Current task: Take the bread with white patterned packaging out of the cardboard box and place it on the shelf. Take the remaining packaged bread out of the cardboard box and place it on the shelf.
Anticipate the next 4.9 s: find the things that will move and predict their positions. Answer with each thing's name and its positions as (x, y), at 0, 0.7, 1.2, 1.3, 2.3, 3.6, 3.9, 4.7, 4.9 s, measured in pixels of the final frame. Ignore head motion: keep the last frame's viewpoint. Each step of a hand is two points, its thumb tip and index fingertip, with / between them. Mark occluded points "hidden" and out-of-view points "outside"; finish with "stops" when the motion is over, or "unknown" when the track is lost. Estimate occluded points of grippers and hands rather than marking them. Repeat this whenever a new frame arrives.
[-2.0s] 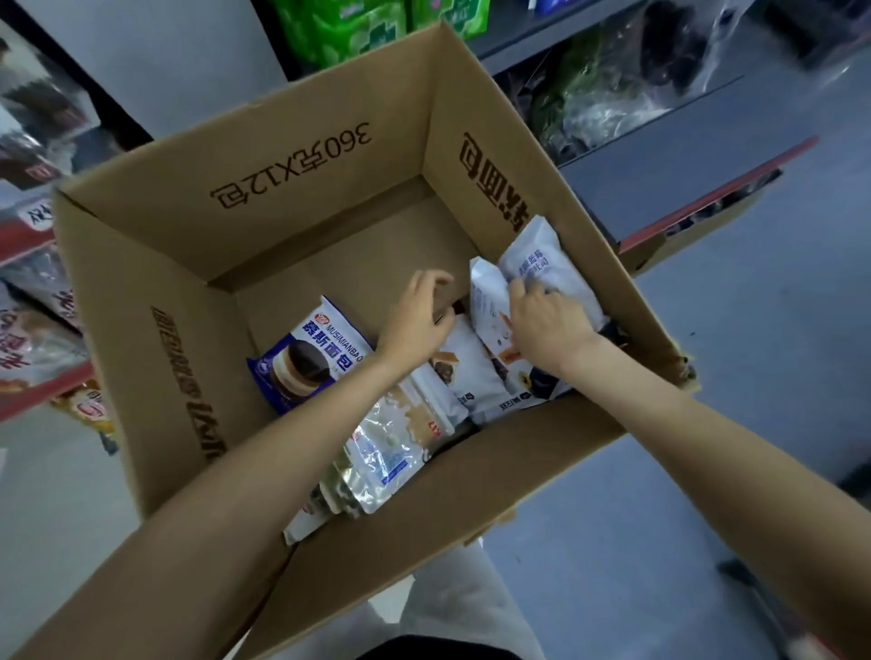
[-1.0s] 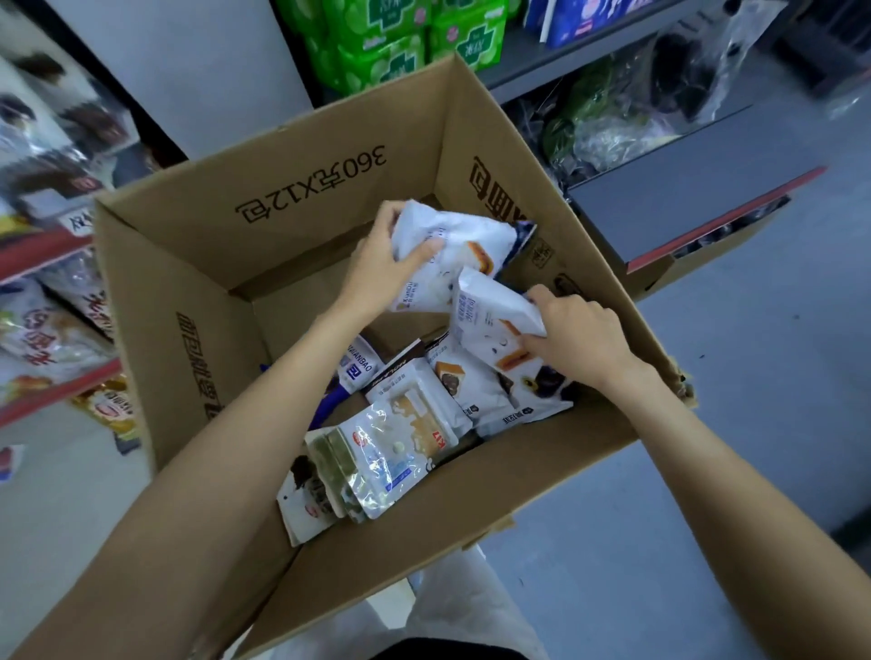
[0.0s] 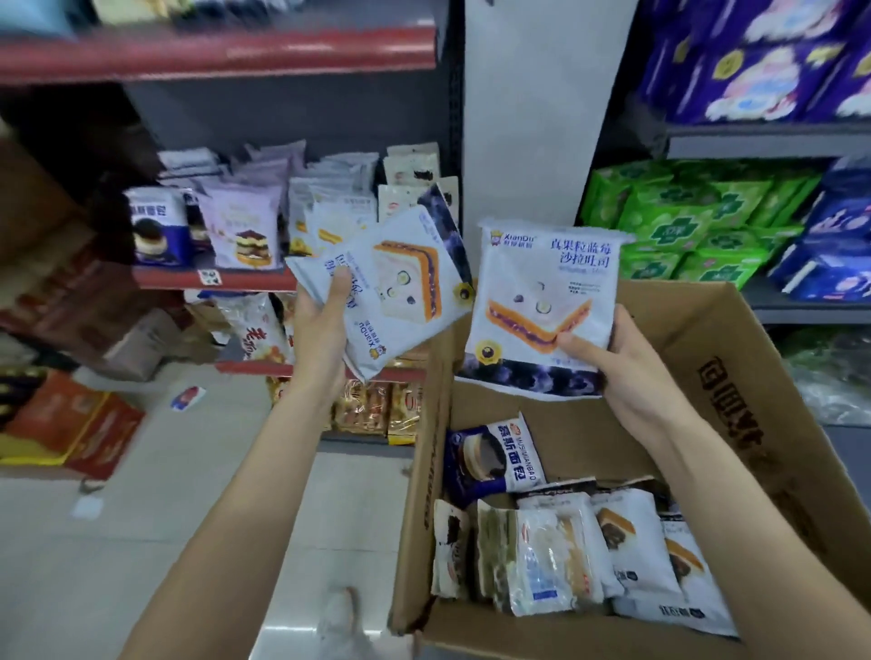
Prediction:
white blueberry toast packet: (388, 286) (151, 175) (41, 23) (30, 2) outside outside outside stops
white blueberry toast packet: (544, 310) (273, 171) outside outside outside hidden hidden hidden hidden
left hand: (346, 268)/(338, 252) (79, 140)/(81, 129) outside outside outside outside outside (527, 412)/(538, 397) (507, 444)/(510, 410)
right hand: (558, 336)/(569, 296) (285, 195)/(300, 156) outside outside outside outside (276, 69)/(285, 55) (598, 460)/(597, 449) (562, 481)/(576, 459)

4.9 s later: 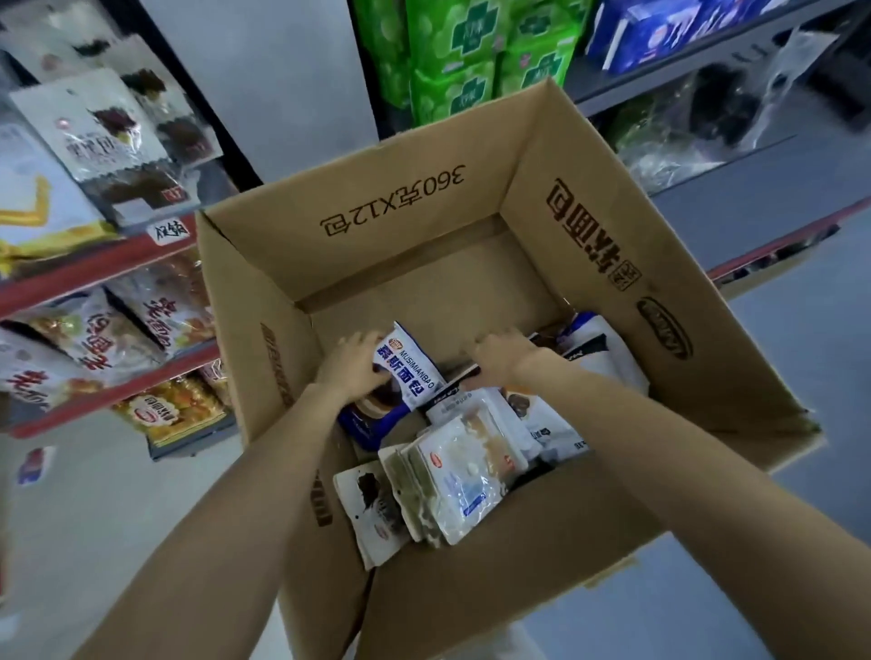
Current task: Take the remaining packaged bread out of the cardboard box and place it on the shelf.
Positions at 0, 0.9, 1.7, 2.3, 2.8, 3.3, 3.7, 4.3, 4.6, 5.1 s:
blue and white mousse bread packet: (392, 385) (402, 376) (301, 219) outside hidden hidden hidden hidden hidden hidden
clear and gold K17 bread packet: (463, 469) (462, 479) (450, 374) outside hidden hidden hidden outside outside hidden
left hand: (392, 373)/(381, 333) (400, 378)/(385, 339) (302, 223)/(267, 195) outside unknown
right hand: (459, 384)/(467, 349) (459, 465)/(418, 440) (474, 332)/(470, 338) outside unknown

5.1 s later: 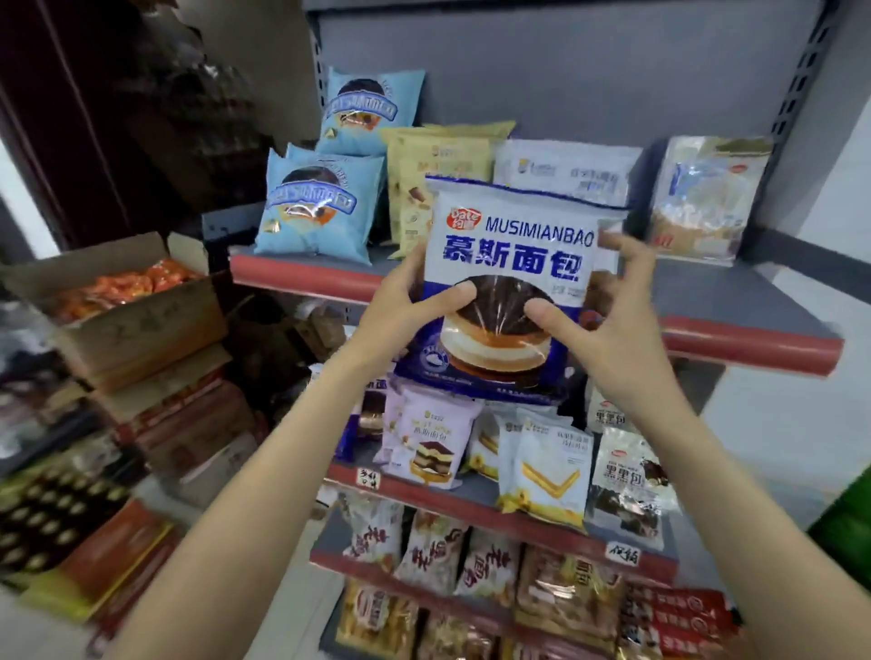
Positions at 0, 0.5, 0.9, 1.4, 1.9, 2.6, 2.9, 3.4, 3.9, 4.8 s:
blue and white mousse bread packet: (506, 288) (335, 463) (329, 417) (342, 414) (334, 414) stops
left hand: (473, 290)/(462, 243) (318, 471)/(323, 428) (309, 424)/(308, 402) (321, 416)/(311, 399) (300, 404)/(301, 393) outside outside outside outside outside
right hand: (526, 302)/(590, 236) (342, 471)/(379, 440) (335, 428)/(363, 404) (344, 421)/(374, 403) (351, 434)/(367, 408) outside outside outside outside outside

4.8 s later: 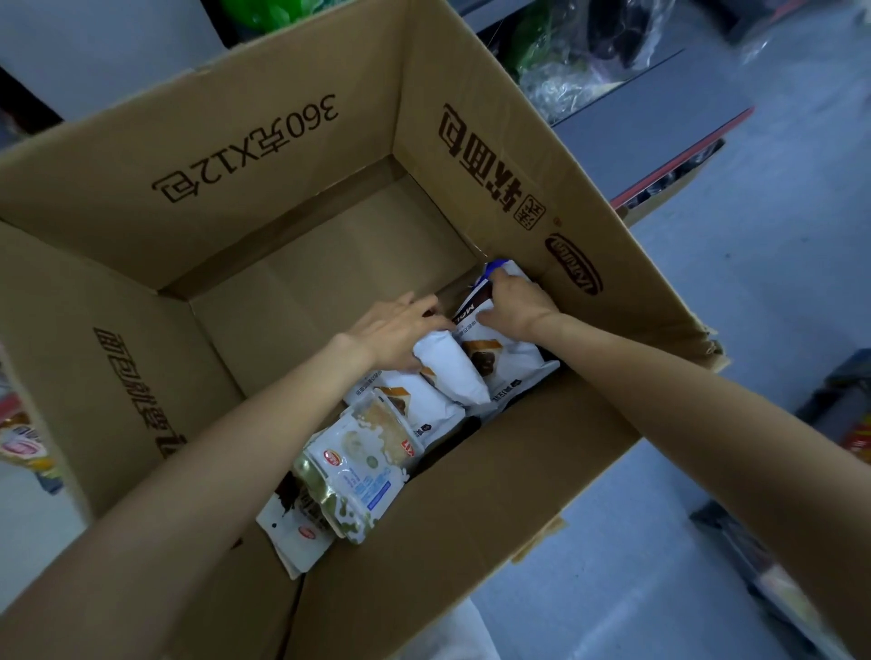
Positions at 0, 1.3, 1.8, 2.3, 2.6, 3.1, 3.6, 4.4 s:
white and brown Molafei chocolate bread packet: (450, 363) (421, 350) (328, 274) outside hidden hidden hidden hidden
white and blue Molafei blueberry bread packet: (504, 276) (486, 275) (489, 203) (16, 159) hidden hidden hidden hidden
left hand: (425, 361)/(454, 319) (388, 326)/(420, 306) (307, 289)/(277, 277) outside unknown
right hand: (480, 314)/(495, 282) (506, 268)/(486, 232) (504, 176)/(515, 146) (61, 75)/outside unknown

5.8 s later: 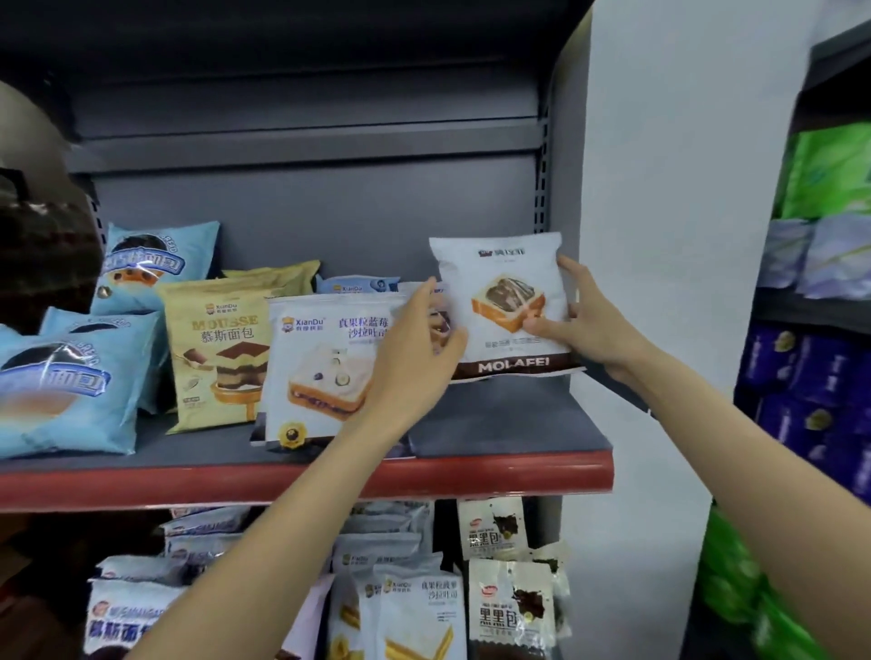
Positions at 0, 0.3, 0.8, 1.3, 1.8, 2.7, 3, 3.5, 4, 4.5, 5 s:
white and brown Molafei chocolate bread packet: (504, 306) (454, 334) (447, 339) stops
white and brown Molafei chocolate bread packet: outside outside outside outside outside outside outside outside outside outside (239, 424)
white and brown Molafei chocolate bread packet: outside outside outside outside outside outside outside outside outside outside (485, 342)
left hand: (463, 323)/(445, 280) (380, 358)/(374, 311) (385, 353)/(385, 320) outside outside outside outside outside outside outside/(137, 583) (226, 418)/(167, 382)
right hand: (520, 324)/(551, 257) (461, 347)/(492, 278) (467, 349)/(480, 298) outside unknown

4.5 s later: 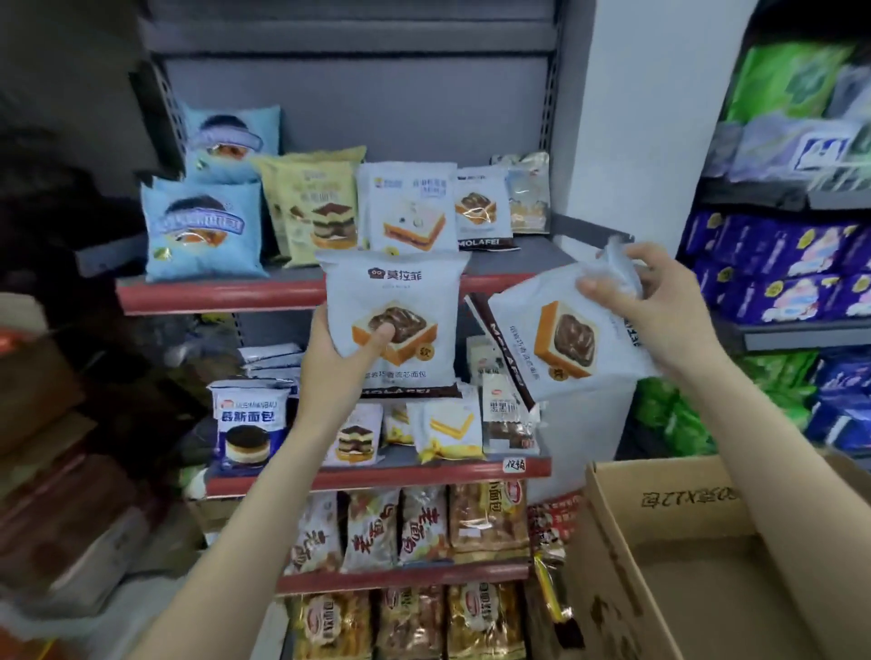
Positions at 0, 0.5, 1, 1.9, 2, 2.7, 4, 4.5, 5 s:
white and brown Molafei chocolate bread packet: (395, 324) (382, 233) (493, 201) (493, 219) stops
white and brown Molafei chocolate bread packet: (565, 333) (518, 194) hidden hidden hidden hidden hidden hidden hidden
white and blue Molafei blueberry bread packet: outside outside outside outside outside outside outside (853, 534) (708, 391)
left hand: (386, 325)/(354, 296) (372, 226)/(337, 201) (486, 184)/(453, 164) (496, 236)/(491, 191) (494, 239)/(493, 208) (669, 603)/(688, 591) outside (829, 569)/(745, 558) (680, 405)/(635, 369)
right hand: (580, 280)/(598, 258) (499, 156)/(508, 138) (543, 145)/(531, 154) (515, 227)/(537, 190) (532, 237)/(550, 196) outside outside outside (742, 432)/(758, 383)

